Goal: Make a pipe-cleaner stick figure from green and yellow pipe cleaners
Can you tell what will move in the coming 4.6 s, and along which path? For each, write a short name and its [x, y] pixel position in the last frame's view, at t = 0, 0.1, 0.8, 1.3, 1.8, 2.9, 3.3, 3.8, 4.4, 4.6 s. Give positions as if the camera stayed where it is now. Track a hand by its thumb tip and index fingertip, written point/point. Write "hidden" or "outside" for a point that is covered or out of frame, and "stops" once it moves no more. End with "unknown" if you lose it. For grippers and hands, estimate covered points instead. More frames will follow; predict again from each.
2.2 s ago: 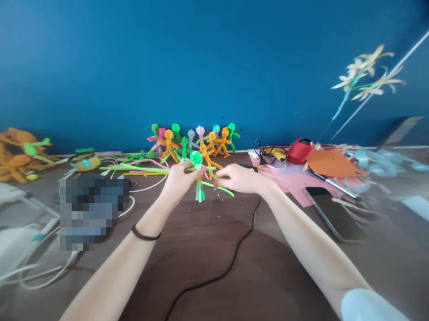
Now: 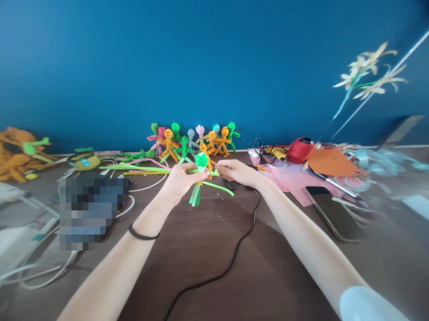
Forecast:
left hand: [211, 175]/[210, 171] [209, 173]/[208, 171] [201, 171]/[200, 173] [212, 177]/[211, 173] [204, 168]/[203, 168] [207, 172]/[206, 171] [202, 171]/[200, 175] [209, 177]/[210, 173] [205, 167]/[203, 167] [202, 167]/[202, 167]
right hand: [214, 167]/[219, 177] [211, 169]/[215, 180] [216, 174]/[217, 183] [215, 164]/[222, 174] [210, 172]/[213, 185] [210, 170]/[212, 183] [210, 182]/[209, 188] [213, 169]/[215, 173] [206, 175]/[208, 185] [205, 179]/[207, 188]

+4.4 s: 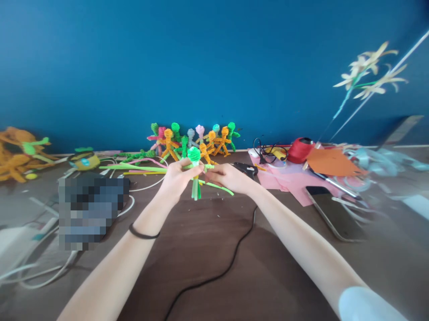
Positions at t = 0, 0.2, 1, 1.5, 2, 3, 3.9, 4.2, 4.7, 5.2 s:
green and yellow pipe-cleaner stick figure: [195, 170] [194, 171] [201, 178] [202, 176] [199, 168] [204, 176] [201, 172] [200, 173] [198, 174] [199, 176]
left hand: [205, 167]/[203, 167] [202, 167]/[202, 167] [209, 178]/[210, 173] [210, 176]/[212, 171] [203, 169]/[203, 167] [210, 176]/[211, 173] [205, 173]/[208, 168] [206, 173]/[208, 169] [204, 172]/[202, 169] [207, 172]/[205, 171]
right hand: [206, 175]/[208, 185] [205, 180]/[207, 188] [213, 166]/[214, 172] [210, 167]/[213, 174] [207, 175]/[211, 187] [211, 168]/[213, 167] [211, 177]/[209, 181] [209, 176]/[210, 181] [205, 182]/[207, 172] [204, 182]/[205, 174]

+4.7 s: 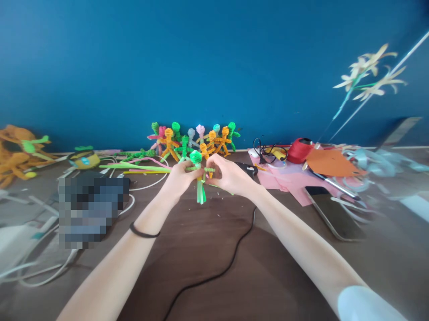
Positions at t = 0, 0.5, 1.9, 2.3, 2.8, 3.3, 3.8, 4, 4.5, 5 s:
left hand: [206, 171]/[203, 168] [209, 171]/[206, 170] [213, 175]/[210, 171] [210, 170]/[209, 169] [211, 174]/[211, 168] [213, 172]/[209, 171] [209, 170]/[206, 171] [209, 170]/[207, 171] [208, 174]/[206, 167] [208, 173]/[207, 168]
right hand: [206, 182]/[209, 172] [205, 181]/[206, 174] [207, 168]/[211, 168] [211, 173]/[216, 174] [213, 173]/[217, 174] [213, 174]/[217, 173] [211, 172]/[207, 168] stops

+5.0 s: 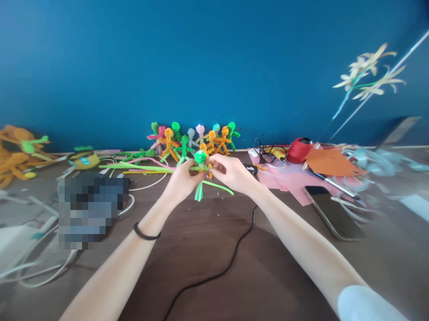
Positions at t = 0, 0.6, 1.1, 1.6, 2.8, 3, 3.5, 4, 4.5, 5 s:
green and yellow pipe-cleaner stick figure: [200, 172] [204, 175] [205, 175] [206, 175] [204, 173] [204, 173] [206, 173] [203, 177] [206, 179] [207, 186]
left hand: [208, 173]/[206, 167] [210, 168]/[208, 171] [211, 171]/[212, 173] [212, 168]/[213, 168] [206, 168]/[207, 170] [206, 170]/[208, 169] [207, 173]/[209, 170] [208, 171]/[205, 172] [207, 170]/[205, 171] [208, 182]/[208, 178]

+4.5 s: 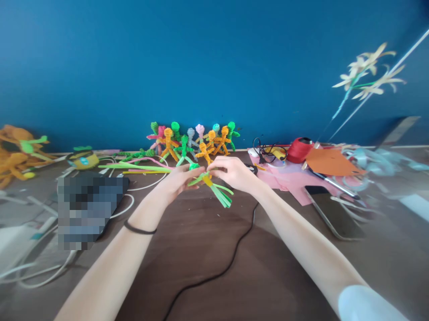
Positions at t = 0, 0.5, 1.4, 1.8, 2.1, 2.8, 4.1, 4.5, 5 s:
left hand: [207, 170]/[205, 171] [207, 182]/[207, 178] [206, 177]/[206, 177] [209, 180]/[204, 182] [210, 183]/[205, 184] [208, 181]/[203, 183] [206, 176]/[205, 180] [206, 179]/[210, 177] [205, 180]/[210, 177]
right hand: [211, 173]/[207, 175] [208, 176]/[207, 176] [211, 178]/[210, 178] [210, 179]/[209, 179] [210, 179]/[209, 179] [211, 178]/[208, 181] [217, 179]/[212, 182] [217, 174]/[213, 177] [215, 173]/[213, 176]

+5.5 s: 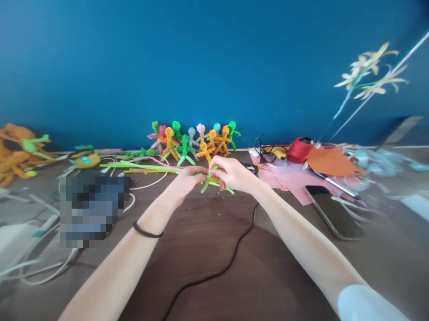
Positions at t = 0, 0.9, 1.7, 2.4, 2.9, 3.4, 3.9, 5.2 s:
green and yellow pipe-cleaner stick figure: [210, 180] [212, 182] [212, 184] [210, 179] [209, 178] [211, 172] [209, 171] [200, 164]
left hand: [207, 179]/[213, 177] [213, 177]/[211, 180] [214, 178]/[207, 181] [211, 181]/[205, 165] [208, 179]/[209, 155] [212, 174]/[208, 167] [213, 174]/[211, 170] [202, 166]/[199, 164]
right hand: [213, 172]/[212, 174] [214, 180]/[211, 174] [211, 182]/[210, 175] [211, 176]/[209, 178] [211, 174]/[208, 175] [215, 167]/[213, 168] [215, 167]/[213, 170] [213, 161]/[217, 169]

